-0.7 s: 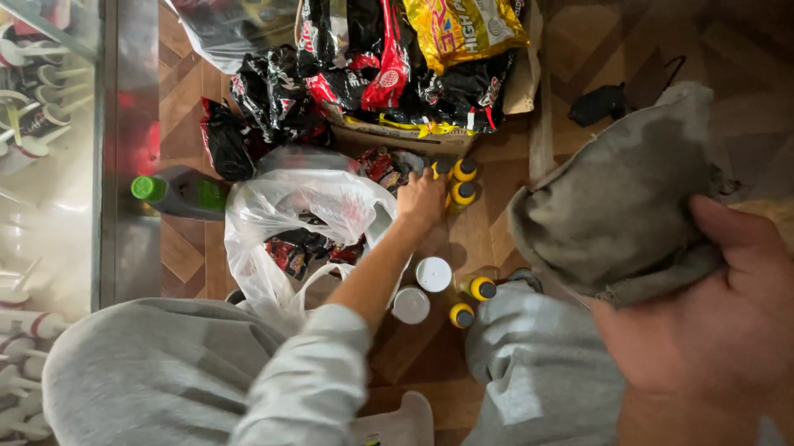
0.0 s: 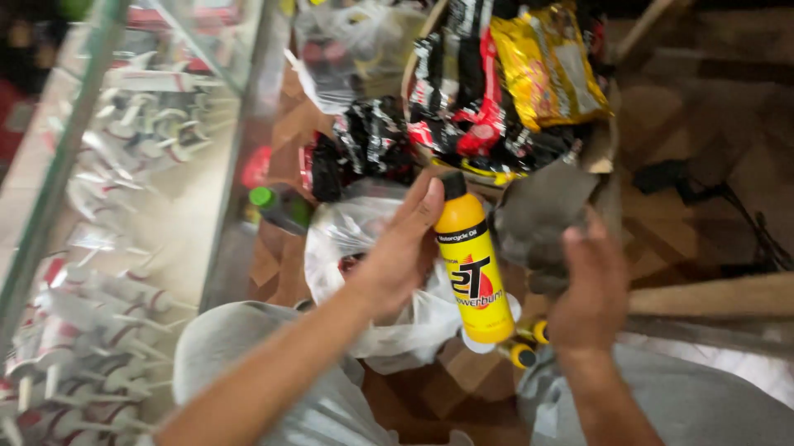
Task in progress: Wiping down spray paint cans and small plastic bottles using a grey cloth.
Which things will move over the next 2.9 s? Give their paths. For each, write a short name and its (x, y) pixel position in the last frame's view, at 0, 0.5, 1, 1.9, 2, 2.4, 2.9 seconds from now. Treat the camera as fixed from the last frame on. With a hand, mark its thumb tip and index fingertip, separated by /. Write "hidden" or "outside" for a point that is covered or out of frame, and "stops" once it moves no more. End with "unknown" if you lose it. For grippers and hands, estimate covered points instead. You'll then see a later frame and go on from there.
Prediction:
grey cloth: (546, 223) (406, 261) (424, 240) (444, 256) (448, 256) (499, 237) (503, 235)
yellow oil bottle with black cap: (471, 266) (412, 250) (411, 260) (423, 281) (425, 278) (489, 240) (497, 235)
left hand: (442, 194)/(453, 178) (359, 180)/(408, 190) (384, 196)/(422, 183) (416, 208)/(452, 194) (424, 215)/(450, 194) (433, 223)/(426, 197) (480, 314)/(466, 271)
right hand: (567, 257)/(573, 230) (425, 273)/(425, 239) (422, 266)/(447, 205) (433, 261)/(446, 222) (432, 261)/(449, 219) (530, 199)/(512, 190) (545, 190)/(526, 183)

